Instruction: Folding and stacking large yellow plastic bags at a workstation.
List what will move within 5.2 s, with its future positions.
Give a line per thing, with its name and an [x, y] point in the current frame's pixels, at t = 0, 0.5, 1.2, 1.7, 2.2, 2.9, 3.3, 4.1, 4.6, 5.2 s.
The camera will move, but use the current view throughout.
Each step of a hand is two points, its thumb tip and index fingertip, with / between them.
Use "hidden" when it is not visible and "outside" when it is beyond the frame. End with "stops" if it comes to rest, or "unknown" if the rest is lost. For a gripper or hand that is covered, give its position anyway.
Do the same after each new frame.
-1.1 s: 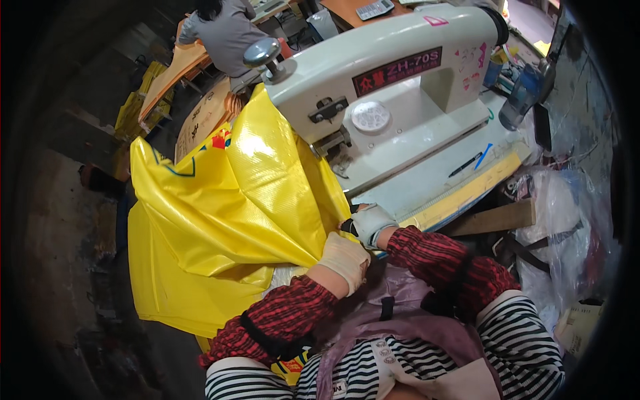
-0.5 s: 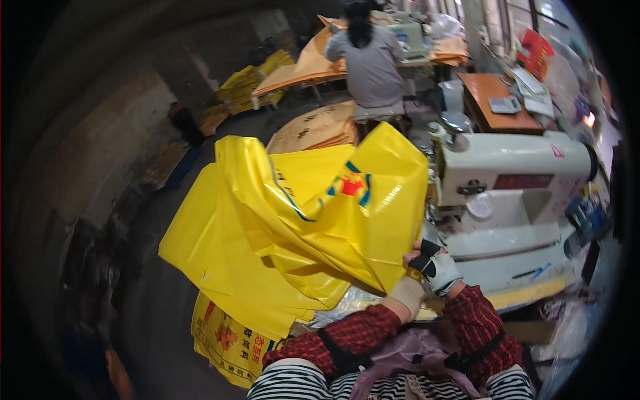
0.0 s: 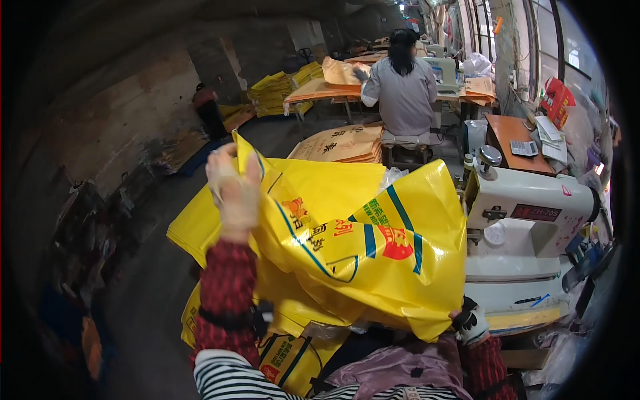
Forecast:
yellow printed plastic feed bag: [345, 245] [310, 241] [280, 265] [269, 276] [271, 285] [271, 283] [232, 331] [227, 341] [235, 331] [234, 331]
left hand: [257, 157]/[233, 146] [187, 97]/[188, 106] [207, 295]/[213, 292] [238, 367]/[247, 362] [253, 379]/[254, 380] [256, 387]/[257, 387] outside outside outside outside
right hand: [452, 316]/[449, 300] [459, 307]/[457, 294] [339, 390]/[340, 383] [414, 280]/[416, 276] [426, 293]/[432, 294] [420, 317]/[430, 312] [344, 361]/[352, 356] [337, 337]/[340, 335] [354, 332]/[360, 329] [356, 322]/[358, 320]

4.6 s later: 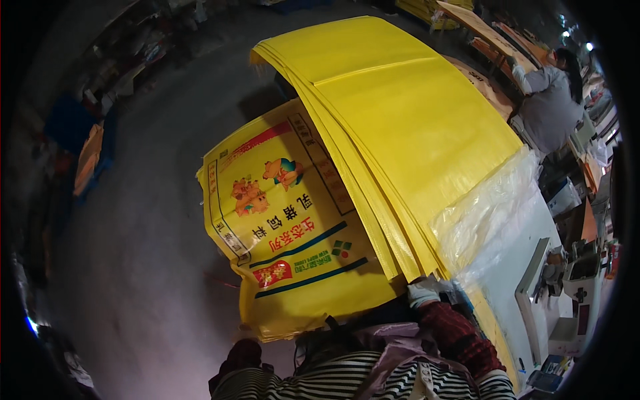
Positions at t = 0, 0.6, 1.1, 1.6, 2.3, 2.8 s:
yellow printed plastic feed bag: [288, 226] [280, 220] [309, 235] stops
left hand: [250, 324]/[243, 327] [254, 322]/[250, 323] [316, 285]/[311, 281] [332, 303]/[334, 293] [385, 332]/[395, 319] [414, 362]/[424, 345]
right hand: [408, 292]/[412, 290] [410, 278]/[411, 276] [403, 278]/[403, 275] [403, 295]/[403, 298] [423, 341]/[424, 335] [419, 336]/[420, 335]

